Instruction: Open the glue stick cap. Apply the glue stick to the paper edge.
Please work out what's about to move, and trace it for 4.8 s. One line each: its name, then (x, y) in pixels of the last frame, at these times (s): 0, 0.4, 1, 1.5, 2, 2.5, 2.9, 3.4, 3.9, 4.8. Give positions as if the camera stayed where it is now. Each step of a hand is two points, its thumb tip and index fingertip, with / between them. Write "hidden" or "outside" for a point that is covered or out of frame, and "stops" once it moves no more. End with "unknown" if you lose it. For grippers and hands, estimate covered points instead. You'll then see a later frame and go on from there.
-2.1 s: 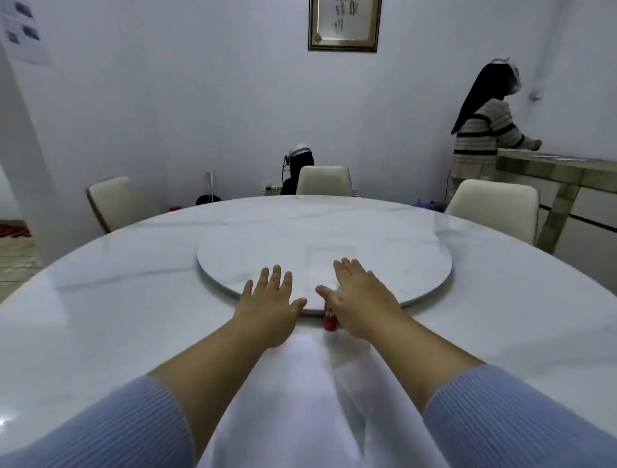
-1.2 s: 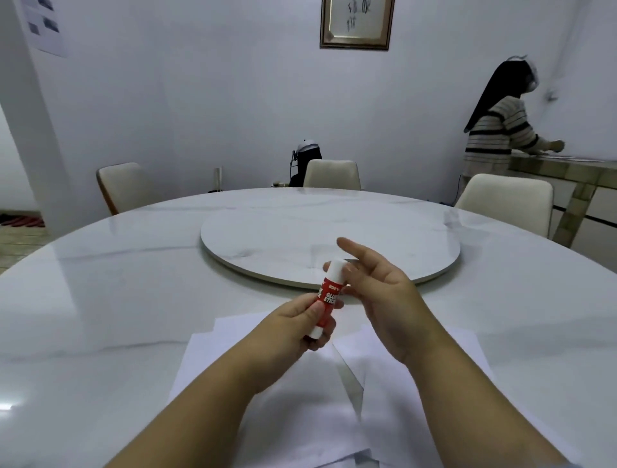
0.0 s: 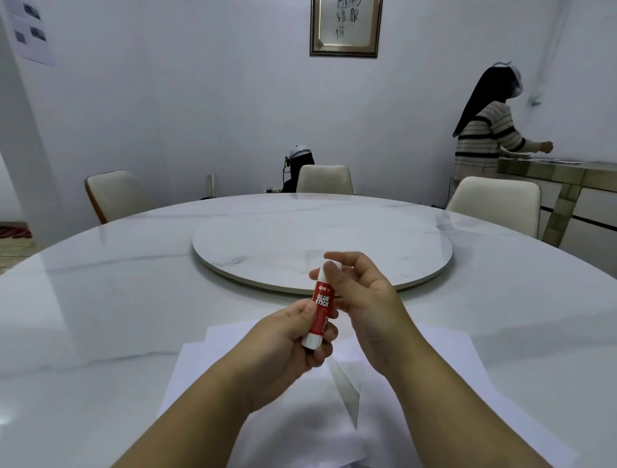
red and white glue stick: (321, 306) (321, 300) (299, 299) (292, 290) (278, 284) (285, 280) (291, 273) (286, 274) (289, 273) (335, 292)
small white glue stick cap: (329, 270) (326, 263) (381, 250) (326, 307) stops
left hand: (318, 303)/(341, 317) (321, 300)/(346, 311) (300, 300)/(321, 308) (292, 292)/(301, 287) (283, 284)/(284, 276) (285, 282)/(288, 270) (289, 275)/(298, 267) (288, 276)/(295, 266) (288, 279)/(299, 269) (287, 352)/(280, 317)
right hand: (322, 266)/(318, 258) (327, 262)/(324, 256) (374, 250)/(384, 237) (348, 311)/(338, 312) (281, 313)/(296, 300) (291, 303)/(291, 311) (290, 303)/(281, 320) (296, 295)/(282, 322) (302, 291)/(297, 313) (334, 288)/(337, 285)

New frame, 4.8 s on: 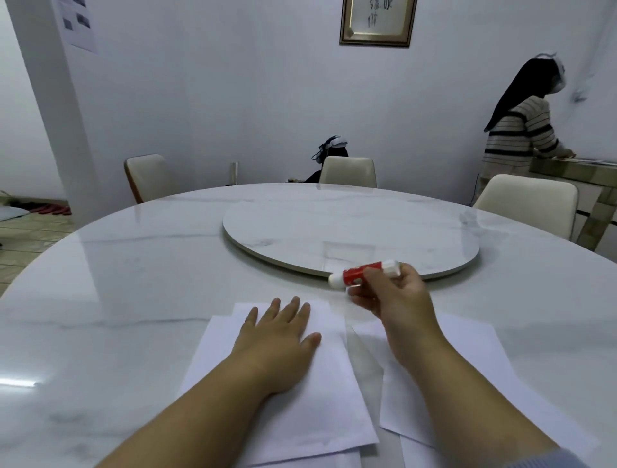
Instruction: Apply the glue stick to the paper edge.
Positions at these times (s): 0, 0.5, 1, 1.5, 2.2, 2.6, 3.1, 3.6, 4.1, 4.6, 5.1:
red and white glue stick: (364, 274) (333, 297) (362, 377) (416, 291) (346, 305) (367, 348) (409, 295) (354, 289) (310, 300) (366, 386) (398, 282)
white paper sheet: (291, 376) (291, 376) (291, 376) (274, 354) (270, 359) (270, 359) (283, 370) (282, 377) (280, 381) (280, 381) (269, 376)
left hand: (315, 327)/(309, 296) (305, 324)/(308, 295) (307, 327)/(308, 298) (304, 354)/(315, 312) (325, 359)/(325, 314) (325, 358)/(324, 315) (315, 346)/(296, 304) (313, 351)/(297, 306) (298, 335)/(298, 305) (308, 344)/(297, 307) (307, 337)/(291, 311)
right hand: (364, 269)/(367, 267) (332, 296)/(338, 296) (361, 363)/(349, 361) (419, 279)/(415, 279) (345, 305)/(343, 298) (357, 337)/(366, 335) (412, 279)/(409, 289) (352, 291)/(349, 280) (311, 303)/(304, 294) (366, 372)/(354, 376) (405, 269)/(396, 271)

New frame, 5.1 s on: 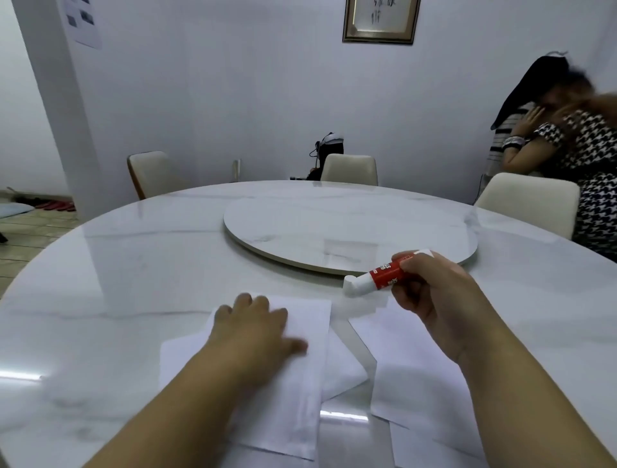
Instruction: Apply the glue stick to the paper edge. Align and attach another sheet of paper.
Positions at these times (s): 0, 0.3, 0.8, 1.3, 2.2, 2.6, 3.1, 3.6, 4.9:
red and white glue stick: (390, 274) (383, 277) (335, 299) (360, 337) (367, 274) (371, 269) (370, 274) stops
white paper sheet: (265, 367) (272, 350) (267, 356) (271, 357) (271, 357) (271, 357) (271, 357) (291, 360) (268, 385)
white paper sheet: (436, 371) (436, 371) (436, 371) (436, 371) (436, 371) (436, 371) (453, 385) (490, 407) (498, 381)
left hand: (304, 329)/(288, 304) (301, 336)/(319, 305) (313, 371)/(317, 315) (314, 368)/(321, 312) (322, 362)/(334, 319) (322, 364)/(335, 320) (320, 357)/(335, 319) (327, 328)/(335, 302) (263, 277)/(276, 263)
right hand: (400, 263)/(391, 265) (389, 269)/(384, 265) (332, 299)/(327, 291) (359, 326)/(352, 324) (373, 281)/(372, 271) (368, 278)/(376, 264) (436, 361)/(435, 306) (455, 359)/(441, 306) (510, 294)/(467, 241)

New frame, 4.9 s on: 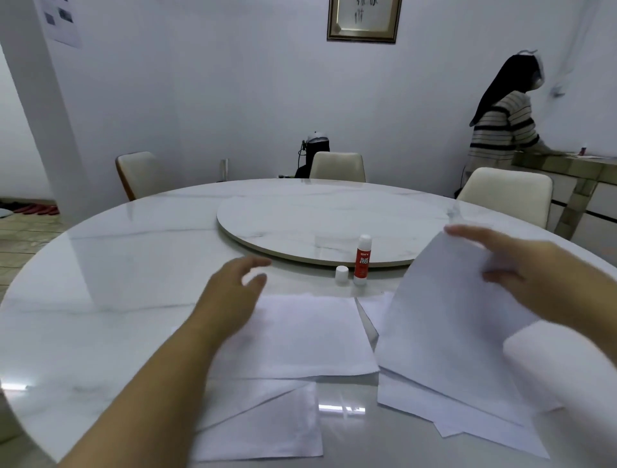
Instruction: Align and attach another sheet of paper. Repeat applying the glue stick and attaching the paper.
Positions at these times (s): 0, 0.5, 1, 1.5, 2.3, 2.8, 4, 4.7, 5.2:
white paper sheet: (453, 323) (357, 221) (284, 313) (280, 332) (275, 342) (276, 342) (282, 341) (293, 347) (442, 219)
white paper sheet: (241, 394) (241, 394) (241, 394) (241, 394) (241, 394) (241, 394) (241, 394) (241, 394) (267, 354)
left hand: (261, 269)/(273, 256) (262, 235)/(279, 224) (232, 316)/(236, 317) (219, 334)/(223, 334) (222, 347)/(222, 343) (219, 346)/(224, 343) (269, 330)/(226, 290) (236, 302)/(228, 289) (266, 322)/(254, 298)
right hand: (481, 275)/(443, 229) (421, 226)/(417, 218) (347, 304)/(344, 299) (338, 328)/(333, 318) (336, 330)/(332, 318) (340, 330)/(335, 314) (317, 322)/(334, 285) (358, 302)/(339, 308) (471, 237)/(486, 216)

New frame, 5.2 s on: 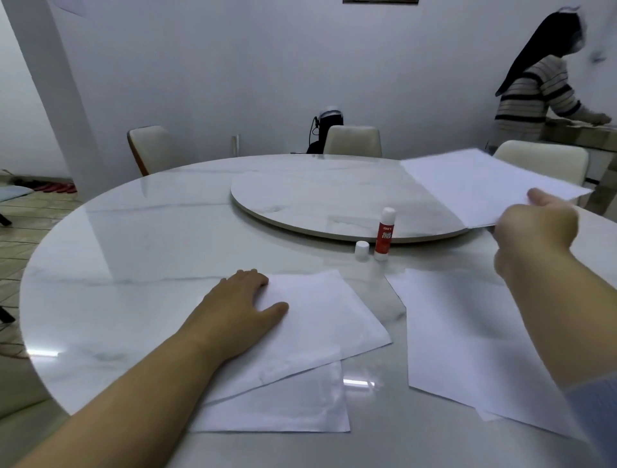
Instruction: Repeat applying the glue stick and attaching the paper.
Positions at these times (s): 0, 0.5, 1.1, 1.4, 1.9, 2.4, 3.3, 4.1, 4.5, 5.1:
red and white glue stick: (385, 234) (385, 234) (398, 218) (356, 238) (346, 265) (393, 229) (328, 263) (394, 251) (368, 246) (360, 270)
white paper sheet: (487, 185) (428, 232) (424, 242) stops
white paper sheet: (289, 328) (288, 322) (288, 313) (269, 316) (269, 317) (262, 313) (310, 351) (251, 297) (260, 309) (272, 319)
left hand: (286, 296)/(272, 272) (271, 284)/(286, 285) (304, 319)/(306, 278) (327, 305)/(322, 266) (329, 315)/(320, 275) (302, 289)/(263, 262) (323, 320)/(307, 274) (300, 289)/(299, 269) (319, 302)/(318, 279) (333, 316)/(327, 276)
right hand: (511, 208)/(527, 186) (421, 235)/(463, 243) (387, 219)/(401, 220) (346, 241)/(353, 238) (335, 261)/(346, 270) (394, 216)/(391, 224) (319, 267)/(317, 263) (395, 239)/(381, 247) (364, 246)/(358, 240) (351, 272)/(353, 275)

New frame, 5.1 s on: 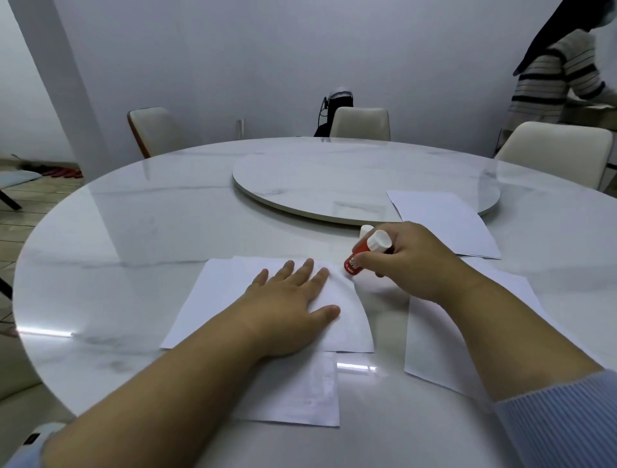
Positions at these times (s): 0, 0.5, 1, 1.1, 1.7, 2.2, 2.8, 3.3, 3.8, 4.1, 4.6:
red and white glue stick: (364, 254) (364, 273) (411, 211) (382, 222) (338, 252) (430, 227) (438, 203) (389, 218) (390, 219) (390, 219) hidden
white paper sheet: (272, 305) (272, 305) (313, 338) (315, 341) (316, 342) (301, 324) (300, 323) (303, 317) (302, 317) (310, 311) (321, 316)
white paper sheet: (472, 330) (472, 330) (472, 330) (472, 330) (472, 330) (472, 330) (472, 330) (472, 330) (528, 342) (548, 352) (499, 174)
left hand: (335, 302)/(330, 261) (323, 291)/(329, 261) (340, 287)/(326, 250) (341, 310)/(314, 261) (321, 297)/(304, 262) (310, 297)/(273, 257) (343, 310)/(295, 262) (349, 303)/(299, 259) (341, 317)/(315, 267) (357, 310)/(322, 265) (251, 193)/(283, 217)
right hand: (355, 256)/(357, 259) (355, 273)/(357, 275) (413, 204)/(400, 209) (377, 220)/(374, 217) (329, 259)/(324, 253) (428, 244)/(413, 228) (411, 204)/(411, 209) (378, 239)/(388, 231) (486, 325)/(476, 274) (484, 320)/(474, 252) (574, 211)/(575, 188)

